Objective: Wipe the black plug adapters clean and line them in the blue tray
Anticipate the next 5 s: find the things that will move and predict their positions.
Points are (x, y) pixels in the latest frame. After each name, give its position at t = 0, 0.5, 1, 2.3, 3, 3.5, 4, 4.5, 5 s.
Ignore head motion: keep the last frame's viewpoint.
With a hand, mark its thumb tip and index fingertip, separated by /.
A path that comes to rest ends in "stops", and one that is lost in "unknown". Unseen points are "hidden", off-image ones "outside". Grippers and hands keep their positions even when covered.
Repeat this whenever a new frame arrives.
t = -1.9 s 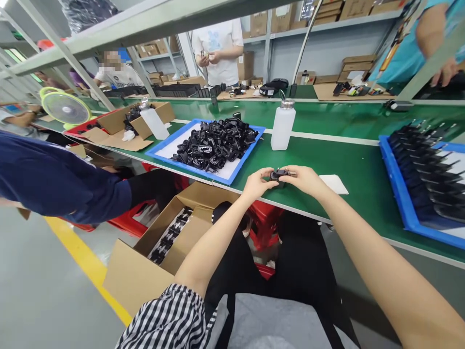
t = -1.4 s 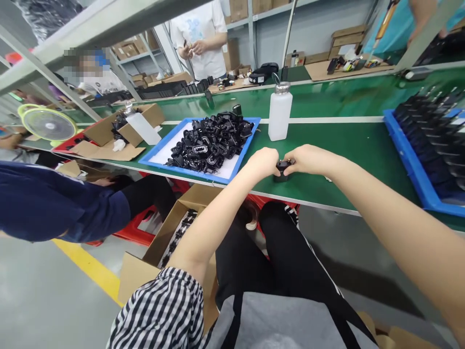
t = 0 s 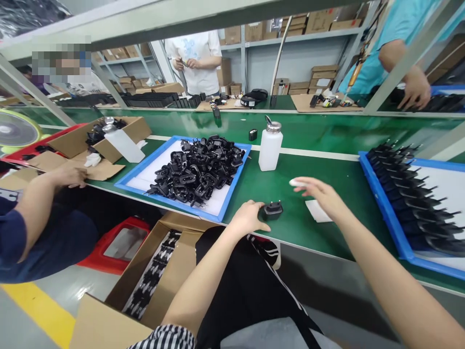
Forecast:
black plug adapter: (272, 211) (275, 212) (275, 209) (263, 191) stops
black plug adapter body: (253, 135) (253, 135) (253, 135) (253, 135) (294, 222) (294, 221) (299, 224) (303, 220) (292, 220)
black two-pin adapter cap: hidden hidden hidden (257, 204) (298, 214) (297, 214) (301, 217) (304, 214) (295, 215)
left hand: (270, 227)/(266, 202) (282, 212)/(287, 208) (285, 210)/(286, 207) (261, 205)/(259, 194) (297, 227)/(290, 208) (299, 223)/(300, 213) (298, 225)/(299, 217) (293, 224)/(292, 216) (298, 233)/(291, 209)

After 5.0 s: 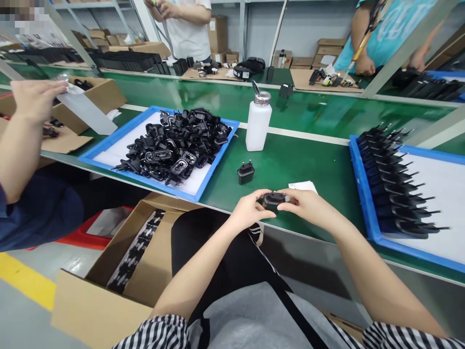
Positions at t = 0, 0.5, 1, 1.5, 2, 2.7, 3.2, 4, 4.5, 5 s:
black plug adapter: (246, 174) (246, 174) (246, 174) (299, 211) outside hidden hidden hidden hidden hidden
black plug adapter body: (273, 203) (279, 198) (250, 184) (305, 231) (452, 154) hidden hidden hidden hidden hidden
black two-pin adapter cap: (275, 198) (280, 194) (251, 180) (306, 230) (460, 150) hidden hidden hidden hidden hidden
left hand: (275, 215)/(272, 192) (264, 202)/(265, 195) (249, 198)/(230, 166) (289, 227)/(275, 175) (260, 197)/(259, 190) (262, 198)/(260, 193) stops
right hand: (277, 204)/(274, 195) (274, 205)/(271, 199) (254, 190)/(254, 165) (295, 247)/(282, 195) (459, 142)/(453, 141) (381, 157)/(382, 143) (381, 161)/(375, 150) (386, 167)/(378, 156) outside/(450, 135) (306, 187)/(311, 189)

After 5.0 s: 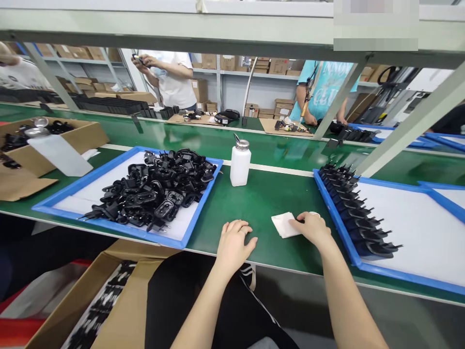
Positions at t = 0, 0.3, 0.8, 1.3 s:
white wiping cloth: (286, 225) (287, 222) (263, 145) (243, 142)
right hand: (290, 219)/(294, 221) (293, 214)/(296, 219) (264, 142)/(265, 133) (238, 149)/(242, 129)

